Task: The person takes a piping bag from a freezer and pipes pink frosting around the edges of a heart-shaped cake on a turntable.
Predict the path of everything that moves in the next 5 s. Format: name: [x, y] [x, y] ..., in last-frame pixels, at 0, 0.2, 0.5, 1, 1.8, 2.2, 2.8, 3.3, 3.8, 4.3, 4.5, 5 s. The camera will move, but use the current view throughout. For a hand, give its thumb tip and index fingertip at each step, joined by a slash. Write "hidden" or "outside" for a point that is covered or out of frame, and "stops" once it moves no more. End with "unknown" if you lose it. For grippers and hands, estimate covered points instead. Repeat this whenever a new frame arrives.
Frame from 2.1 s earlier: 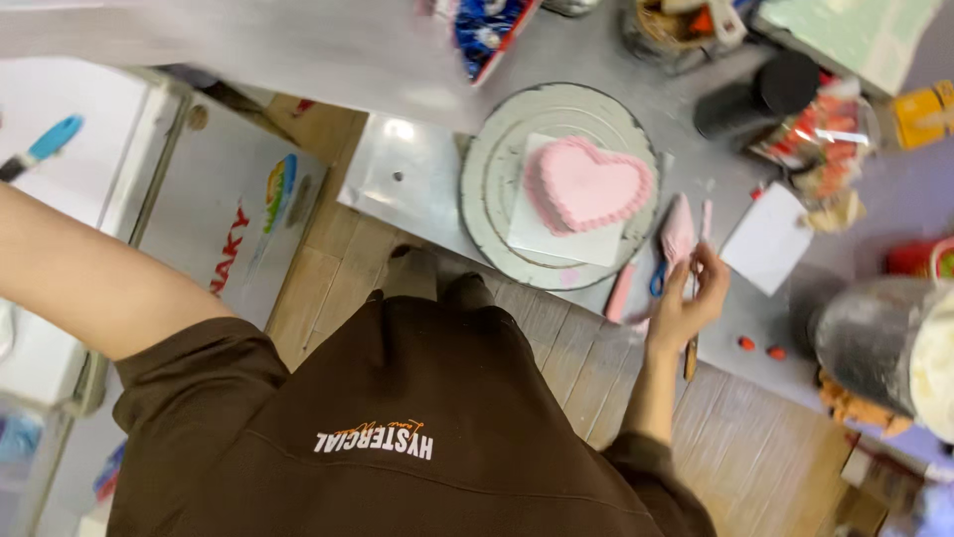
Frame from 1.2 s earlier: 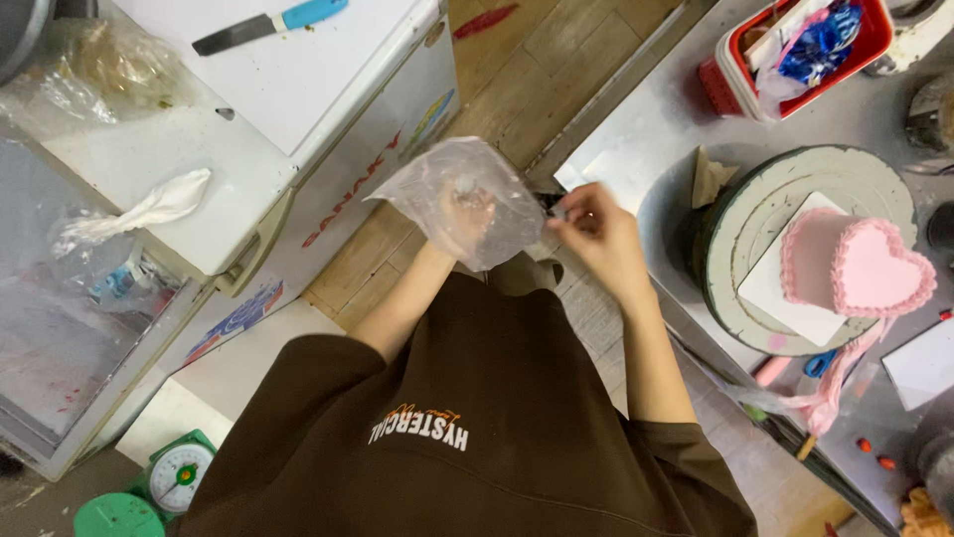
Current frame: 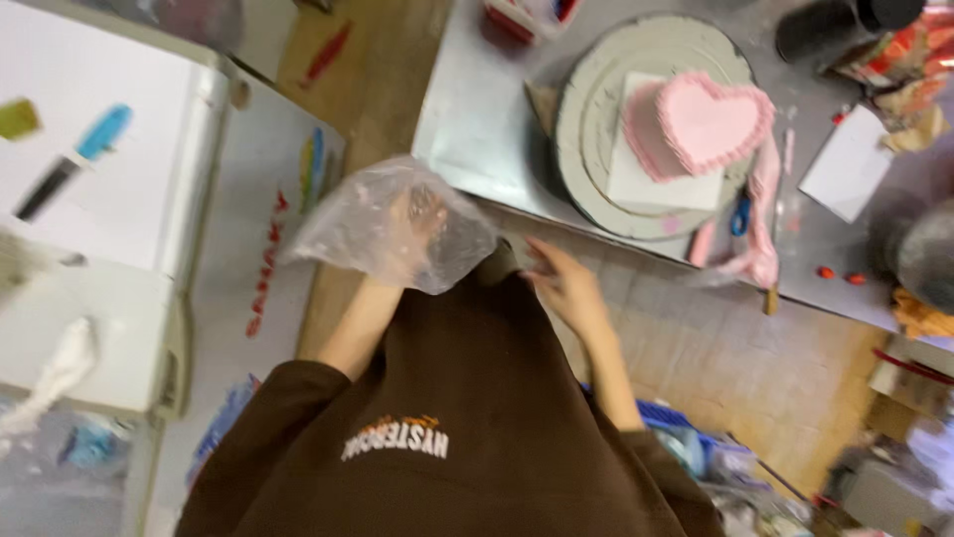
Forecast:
clear plastic piping bag: [395, 224] [538, 280] [595, 67] [581, 118] [582, 166] [578, 116] [291, 256] [318, 179] [429, 212] [407, 256] [385, 290] [404, 297]
pink frosting bag: [762, 209] [762, 209] [762, 209] [762, 209] [762, 209] [762, 209] [780, 170] [869, 179] [395, 235] [319, 246] [303, 254] [293, 241]
small metal piping nozzle: hidden hidden [463, 215] [519, 260] [600, 296] hidden hidden hidden [166, 251] [174, 246] [153, 223] [161, 212]
left hand: [411, 196]/[410, 185] [479, 217]/[453, 183] [465, 230]/[431, 196] [535, 282]/[498, 209] [587, 299]/[562, 230] [542, 258]/[530, 232] [342, 219]/[364, 190] [312, 222]/[316, 190] [374, 236]/[349, 196] [219, 250]/[238, 210] [225, 238]/[222, 200] [272, 250]/[292, 222]
right hand: [526, 276]/[534, 232] [493, 230]/[496, 198] [589, 87]/[556, 67] [629, 49]/[585, 13] [623, 61]/[605, 56] [650, 55]/[639, 41] [758, 193]/[777, 179] [851, 207]/[845, 200] [440, 266]/[429, 221] [359, 276]/[333, 245] [331, 294]/[313, 266] [329, 271]/[303, 255]

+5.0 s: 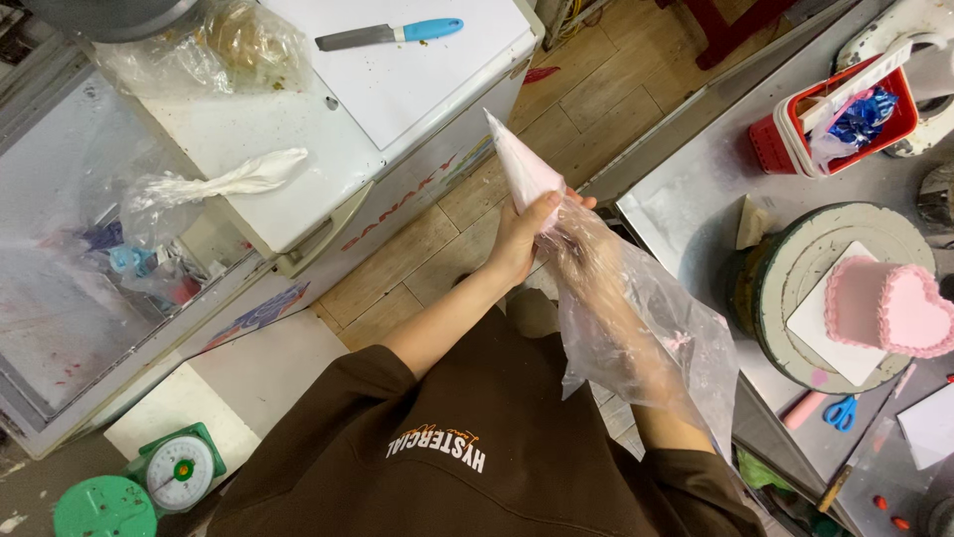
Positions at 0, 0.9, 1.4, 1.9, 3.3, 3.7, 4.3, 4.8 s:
clear plastic piping bag: [619, 298] [701, 418] outside outside outside outside [945, 505] outside
pink frosting bag: [544, 201] [659, 343] [779, 475] outside outside [911, 491] [929, 452] [935, 450]
small metal piping nozzle: [490, 118] [557, 253] [668, 338] [910, 430] [817, 406] [829, 377] [838, 345] [839, 345]
left hand: [555, 197]/[564, 187] [584, 276]/[612, 281] [695, 400]/[700, 389] [748, 383]/[741, 367] [705, 269]/[697, 272] [737, 298]/[721, 289] [739, 310]/[725, 312] [742, 310]/[722, 312]
right hand: [557, 241]/[550, 217] [616, 290]/[612, 295] [770, 451]/[729, 447] outside outside/[865, 516] [924, 486]/[875, 467] [932, 446]/[886, 429] [939, 444]/[890, 428]

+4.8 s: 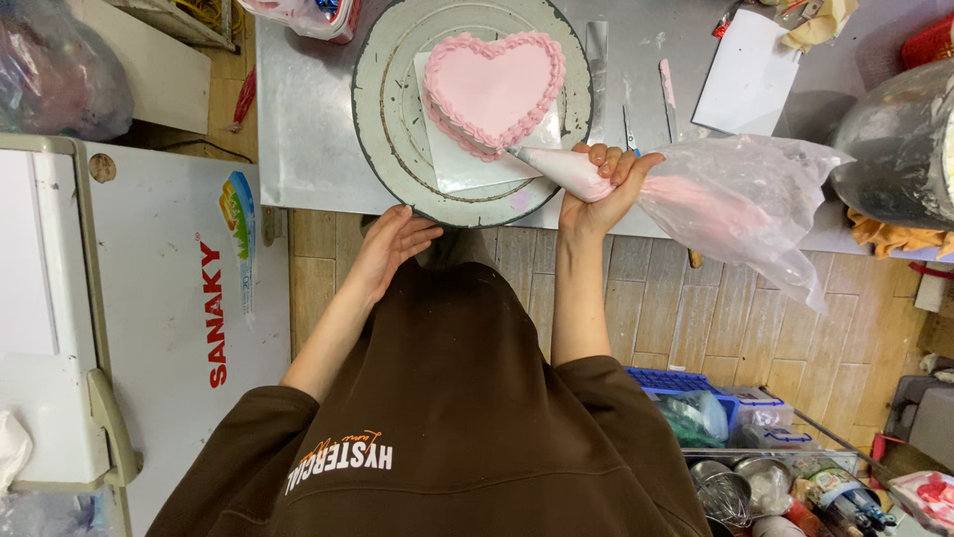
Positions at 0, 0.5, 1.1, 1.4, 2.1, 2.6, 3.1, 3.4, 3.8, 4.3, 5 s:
clear plastic piping bag: [715, 201] [723, 204] [737, 206] [745, 208] [757, 210] [755, 212] [764, 218] [767, 220] [769, 223] [775, 223] [772, 211]
pink frosting bag: [641, 185] [646, 186] [654, 185] [661, 185] [666, 186] [665, 187] [671, 194] stops
small metal piping nozzle: [516, 151] [519, 148] [527, 142] [535, 142] [541, 141] [540, 144] [545, 152] [548, 153] [550, 155] [549, 161] [541, 169]
left hand: [403, 207]/[418, 209] [397, 203]/[412, 205] [390, 204]/[406, 205] [390, 206]/[405, 206] [379, 204]/[400, 201] [339, 198]/[397, 198] [346, 202]/[402, 201] [340, 201]/[398, 197] [327, 203]/[386, 194] [341, 204]/[396, 199] [330, 202]/[385, 193]
right hand: [666, 161]/[620, 183] [669, 163]/[623, 184] [678, 162]/[631, 181] [687, 162]/[639, 181] [699, 165]/[649, 183] [695, 167]/[646, 184] [697, 172]/[650, 190] [701, 174]/[653, 192] [705, 175]/[656, 193] [705, 181]/[655, 199] [697, 176]/[649, 198]

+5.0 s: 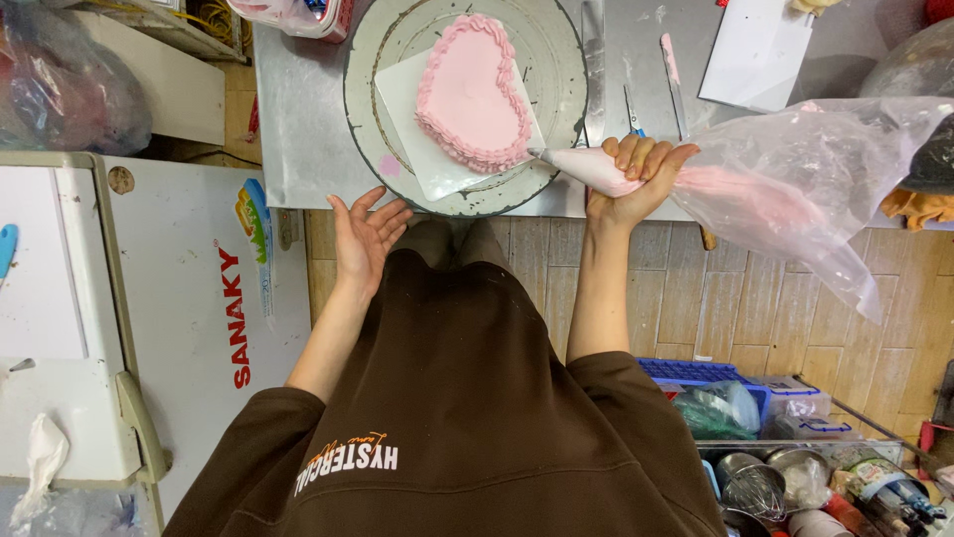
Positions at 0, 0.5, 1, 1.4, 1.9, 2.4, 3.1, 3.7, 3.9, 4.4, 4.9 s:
clear plastic piping bag: [783, 182] [769, 162] [766, 150] [747, 138] [748, 140] [749, 149] [761, 157] [768, 151] [769, 151] [772, 148] [771, 143]
pink frosting bag: [675, 176] [666, 165] [658, 159] [644, 150] [643, 147] [642, 151] [657, 155] [661, 151] stops
small metal piping nozzle: [538, 154] [526, 151] [515, 149] [505, 146] [506, 135] [505, 132] [520, 128] stops
pink heart-shaped cake on white board: [473, 94] [467, 100] [462, 104] [461, 104] [460, 104] [459, 104] [456, 102] [454, 100] [453, 98] [449, 91] [445, 86]
left hand: [329, 199]/[385, 188] [308, 196]/[364, 183] [305, 198]/[363, 186] [307, 198]/[367, 187] [305, 196]/[366, 186] [304, 192]/[366, 185] [295, 187]/[358, 178] [298, 185]/[367, 181] [293, 183]/[361, 176] [298, 176]/[365, 174] [301, 177]/[365, 177]
right hand: [700, 150]/[652, 178] [689, 139]/[642, 168] [679, 131]/[631, 162] [664, 122]/[618, 155] [664, 119]/[617, 150] [663, 123]/[618, 152] [679, 125]/[634, 154] [684, 121]/[638, 150] stops

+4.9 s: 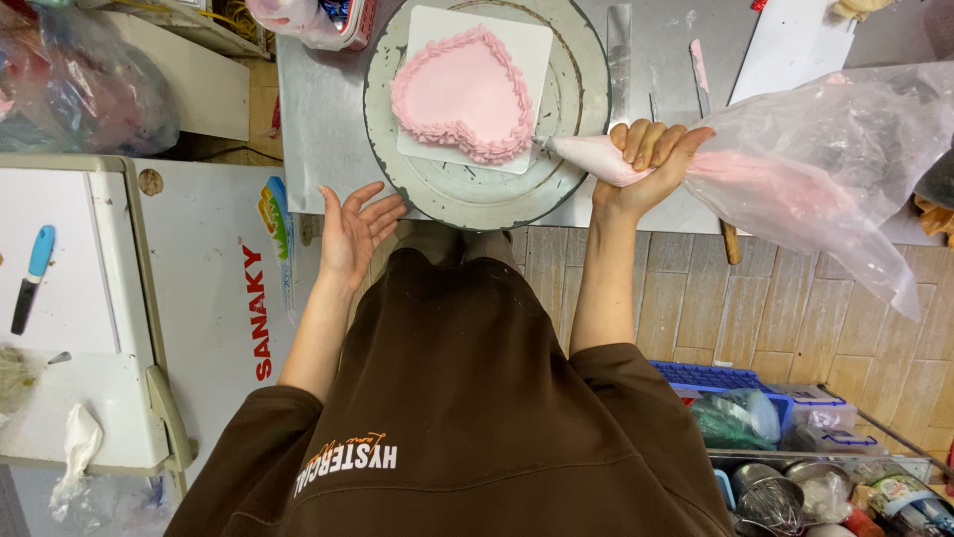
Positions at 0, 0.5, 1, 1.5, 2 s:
clear plastic piping bag: [805, 164] [794, 154] [790, 139] [795, 136] [800, 134]
pink frosting bag: [690, 164] [683, 159] [679, 146] [683, 144] [686, 141]
small metal piping nozzle: [544, 143] [535, 142] [530, 132] [534, 129] [537, 125]
pink heart-shaped cake on white board: [465, 95] [465, 91] [470, 83] [478, 78] [484, 75]
right hand: [715, 135]/[664, 163] [705, 131]/[655, 161] [702, 117]/[652, 147] unknown

